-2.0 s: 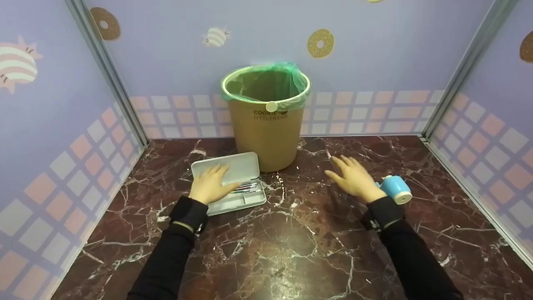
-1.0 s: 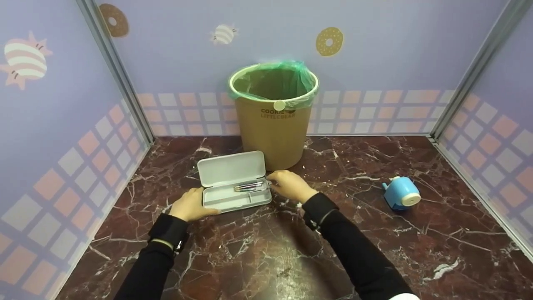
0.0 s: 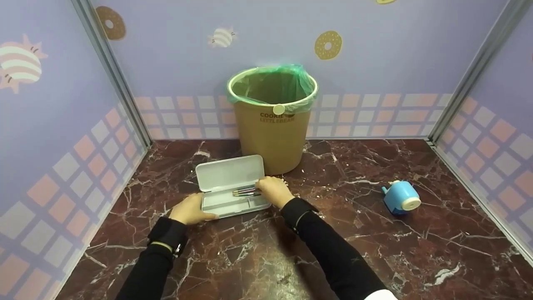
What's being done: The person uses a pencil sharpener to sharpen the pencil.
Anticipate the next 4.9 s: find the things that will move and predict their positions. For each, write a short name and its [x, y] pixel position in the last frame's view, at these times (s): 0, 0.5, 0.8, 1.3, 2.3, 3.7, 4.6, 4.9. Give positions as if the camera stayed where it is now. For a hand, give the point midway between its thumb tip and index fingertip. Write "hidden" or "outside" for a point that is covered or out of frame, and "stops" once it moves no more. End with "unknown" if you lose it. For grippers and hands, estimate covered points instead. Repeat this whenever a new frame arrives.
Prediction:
pink pencil: [247, 190] [247, 190] [247, 190] [247, 190] [250, 187] [315, 197] [308, 199] [306, 200]
left hand: [211, 204] [211, 205] [211, 205] [210, 205] [211, 206] [211, 202] [298, 197] [302, 201]
right hand: [257, 189] [257, 186] [258, 187] [260, 188] [257, 186] [314, 203] [308, 206] [306, 208]

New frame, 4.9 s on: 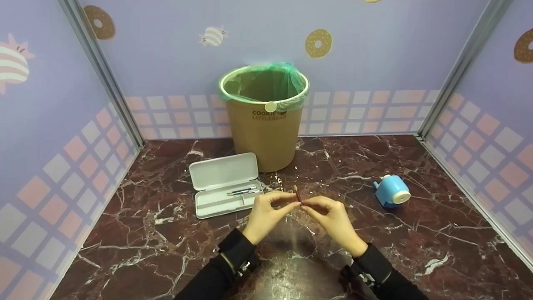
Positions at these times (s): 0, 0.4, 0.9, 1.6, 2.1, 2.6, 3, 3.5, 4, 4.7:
pink pencil: [298, 195] [299, 196] [299, 199] [300, 203] [300, 205] [300, 204] [300, 205] [301, 208] [297, 208] [296, 209]
left hand: [295, 197] [297, 198] [294, 198] [285, 199] [284, 202] [286, 202] [286, 204] [286, 205] [279, 206] [278, 206]
right hand: [299, 204] [298, 204] [301, 204] [302, 203] [301, 204] [305, 202] [310, 203] [310, 205] [349, 186] [380, 186]

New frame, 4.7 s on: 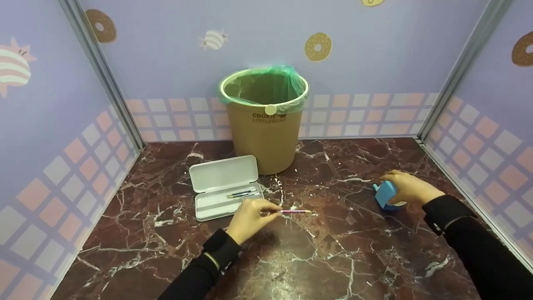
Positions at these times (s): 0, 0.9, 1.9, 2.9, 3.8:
blue hand-crank pencil sharpener: [389, 195] [373, 199] [322, 217] stops
right hand: [380, 188] [366, 192] [313, 200] [318, 198] [326, 206]

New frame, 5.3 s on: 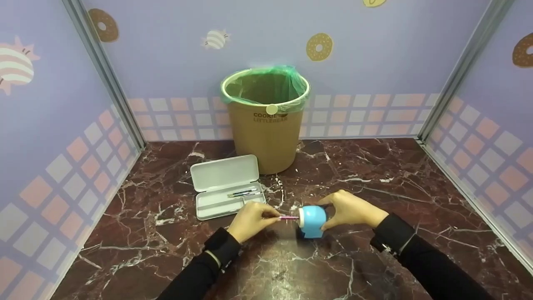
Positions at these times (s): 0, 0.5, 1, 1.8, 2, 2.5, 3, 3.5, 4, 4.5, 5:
blue hand-crank pencil sharpener: [312, 221] [313, 221] [313, 221] [313, 220] [312, 221] [312, 220] [313, 221] [312, 221] [308, 220] [300, 220] [300, 220]
left hand: [277, 215] [278, 215] [279, 215] [282, 215] [283, 215] [286, 215] [288, 215] [288, 215] [292, 213] [297, 219] [297, 220]
right hand: [315, 215] [314, 215] [314, 215] [314, 216] [314, 216] [313, 215] [313, 217] [312, 216] [309, 216] [303, 217] [300, 216]

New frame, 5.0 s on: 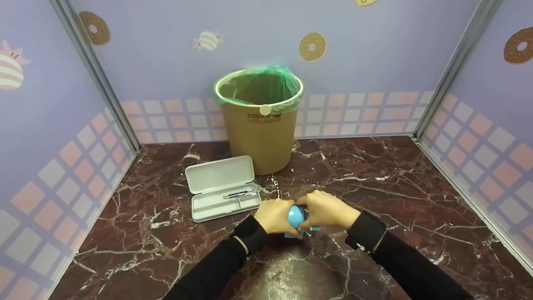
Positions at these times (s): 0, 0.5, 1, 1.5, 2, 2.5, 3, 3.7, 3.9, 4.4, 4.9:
right hand: [295, 217] [301, 218] [310, 225] [312, 221] [312, 218] [308, 201] [307, 197] [305, 207] [306, 211] [308, 222] [307, 229]

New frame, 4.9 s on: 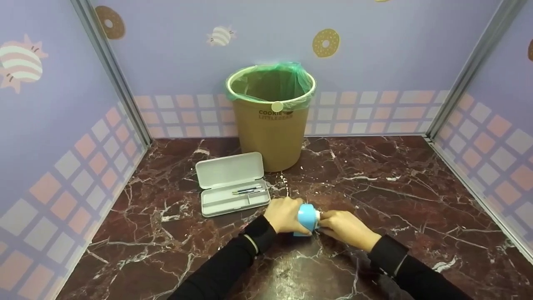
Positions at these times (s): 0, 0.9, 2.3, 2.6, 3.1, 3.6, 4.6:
right hand: [316, 227] [320, 231] [323, 205] [324, 202] [322, 198] [321, 197] [317, 220]

